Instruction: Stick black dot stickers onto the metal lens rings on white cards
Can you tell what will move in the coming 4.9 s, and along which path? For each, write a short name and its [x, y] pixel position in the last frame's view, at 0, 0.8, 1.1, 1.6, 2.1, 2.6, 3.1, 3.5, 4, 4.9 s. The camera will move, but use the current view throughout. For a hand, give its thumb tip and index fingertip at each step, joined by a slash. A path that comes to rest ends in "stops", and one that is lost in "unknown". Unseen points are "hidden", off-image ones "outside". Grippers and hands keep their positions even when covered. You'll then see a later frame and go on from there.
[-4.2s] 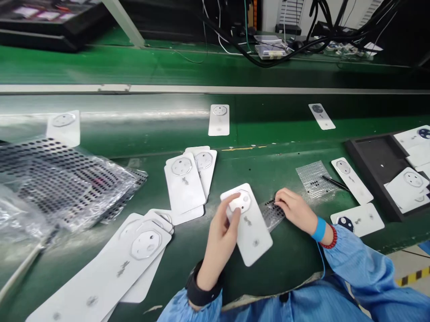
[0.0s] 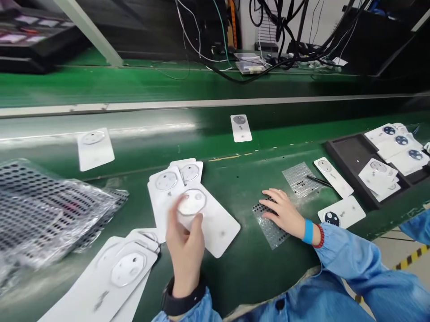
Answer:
clear sheet of black dot stickers: [272, 223] [273, 224] [268, 207] [247, 212] [250, 211] [248, 207] stops
white card with metal lens ring: [208, 219] [244, 227] [244, 227] [244, 227] [244, 227] [220, 239] [248, 230] [250, 230] [256, 231] [253, 233]
left hand: [206, 212]/[190, 199] [256, 214]/[254, 220] [250, 209]/[247, 217] [255, 209]/[258, 220] [253, 208]/[255, 222] [220, 224]/[208, 213] [251, 232]/[252, 215] [252, 237]/[257, 225] [257, 237]/[262, 235] [254, 236]/[252, 229]
right hand: [262, 214]/[259, 206] [268, 212]/[262, 226] [271, 211]/[266, 210] [260, 216]/[253, 216] [257, 220]/[255, 224] [267, 213]/[264, 218] [257, 222]/[252, 227] [255, 224]/[267, 214] [259, 225]/[276, 210] [258, 226]/[273, 216]

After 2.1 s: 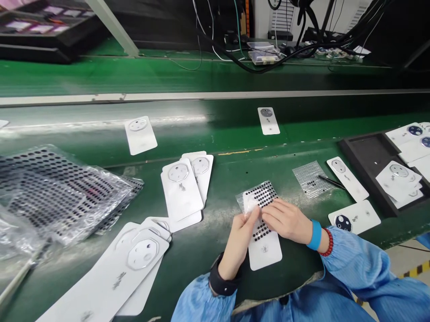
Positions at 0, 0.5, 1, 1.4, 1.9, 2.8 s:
white card with metal lens ring: [262, 233] [230, 236] [259, 230] [262, 231] [267, 232] [264, 235]
left hand: [263, 205]/[264, 220] [230, 221]/[218, 208] [261, 232]/[263, 214] [262, 237]/[268, 226] [268, 238]/[273, 237] [264, 236]/[262, 229]
right hand: [266, 218]/[263, 222] [277, 213]/[275, 218] [269, 222]/[264, 228] [266, 225]/[280, 215] [270, 226]/[289, 212] [269, 227]/[287, 218]

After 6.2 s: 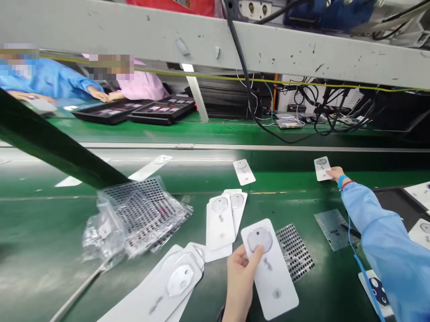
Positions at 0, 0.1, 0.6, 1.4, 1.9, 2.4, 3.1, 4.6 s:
clear sheet of black dot stickers: [294, 252] [294, 252] [294, 252] [301, 249] [296, 245] [287, 254] [296, 235] [296, 235]
white card with metal lens ring: [270, 268] [251, 265] [212, 295] [291, 276] [291, 276] [267, 262] [299, 280] [315, 291]
white card with metal lens ring: hidden [305, 171] [221, 228] stops
left hand: [265, 245]/[263, 242] [246, 245]/[242, 242] [213, 273]/[198, 269] [290, 253]/[290, 262] [291, 250]/[294, 263] [267, 246]/[264, 242] [295, 273]/[297, 270] [305, 282]/[315, 284]

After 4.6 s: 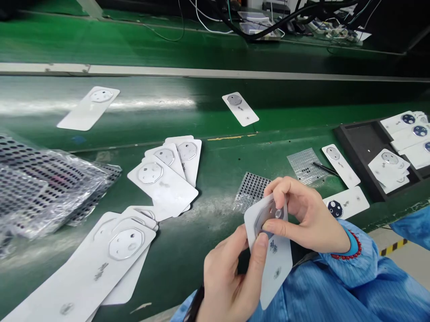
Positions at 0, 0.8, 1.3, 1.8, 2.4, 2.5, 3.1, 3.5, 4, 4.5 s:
white card with metal lens ring: [270, 248] [266, 242] [266, 236] [265, 246] [266, 245] [266, 243] [276, 261] [270, 260] [274, 266] [274, 263]
left hand: [262, 236]/[272, 236] [256, 233]/[259, 249] [258, 236]/[265, 253] [253, 235]/[260, 239] [253, 233]/[260, 223] [254, 234]/[260, 223] [252, 234]/[259, 232] [259, 237]/[263, 235] [254, 242]/[259, 229] [259, 245]/[256, 225]
right hand: [262, 226]/[281, 214] [263, 222]/[283, 220] [266, 223]/[289, 223] [266, 226]/[280, 220] [267, 221]/[280, 215] [267, 222]/[281, 215] [268, 222]/[271, 206] [269, 233]/[277, 220] [271, 234]/[278, 219] [272, 233]/[279, 224]

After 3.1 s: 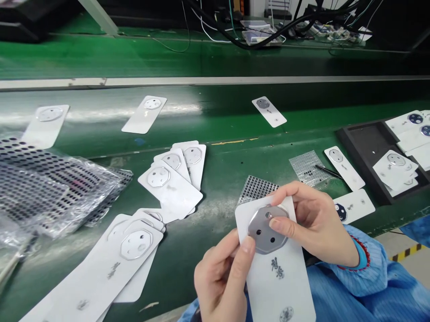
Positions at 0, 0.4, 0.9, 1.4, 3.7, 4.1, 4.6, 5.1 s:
white card with metal lens ring: [269, 112] [269, 112] [269, 112] [269, 112] [191, 198] [243, 204] stops
left hand: [252, 237]/[260, 235] [260, 240]/[264, 238] [255, 244]/[259, 232] [260, 247]/[257, 228] [196, 191]/[186, 172] [253, 200]/[254, 206] [254, 199]/[257, 200] [254, 197]/[262, 207]
right hand: [267, 226]/[271, 209] [268, 236]/[275, 223] [270, 237]/[277, 222] [271, 236]/[277, 227] [258, 207]/[254, 193] [265, 198]/[254, 196] [257, 201]/[253, 203] [255, 204]/[249, 208]

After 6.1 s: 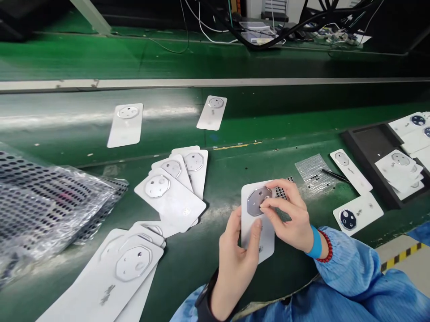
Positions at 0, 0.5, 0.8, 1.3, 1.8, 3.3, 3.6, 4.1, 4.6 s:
clear sheet of black dot stickers: [282, 191] [282, 191] [282, 191] [282, 191] [280, 200] [295, 198] stops
white card with metal lens ring: [258, 222] [259, 218] [261, 223] [250, 230] [263, 229] [254, 217] [269, 226] [275, 239] [270, 245]
left hand: [259, 219]/[256, 209] [259, 224]/[259, 212] [260, 227]/[262, 212] [249, 220]/[241, 222] [260, 212]/[265, 217] [251, 211]/[250, 206] [265, 225]/[269, 221] [268, 227]/[273, 220] [263, 231]/[266, 242]
right hand: [267, 205]/[261, 211] [264, 209]/[280, 203] [265, 212]/[284, 203] [269, 214]/[271, 202] [286, 207]/[277, 202] [280, 206]/[273, 211] [275, 215]/[263, 218] [279, 228]/[263, 219] [288, 233]/[268, 227]

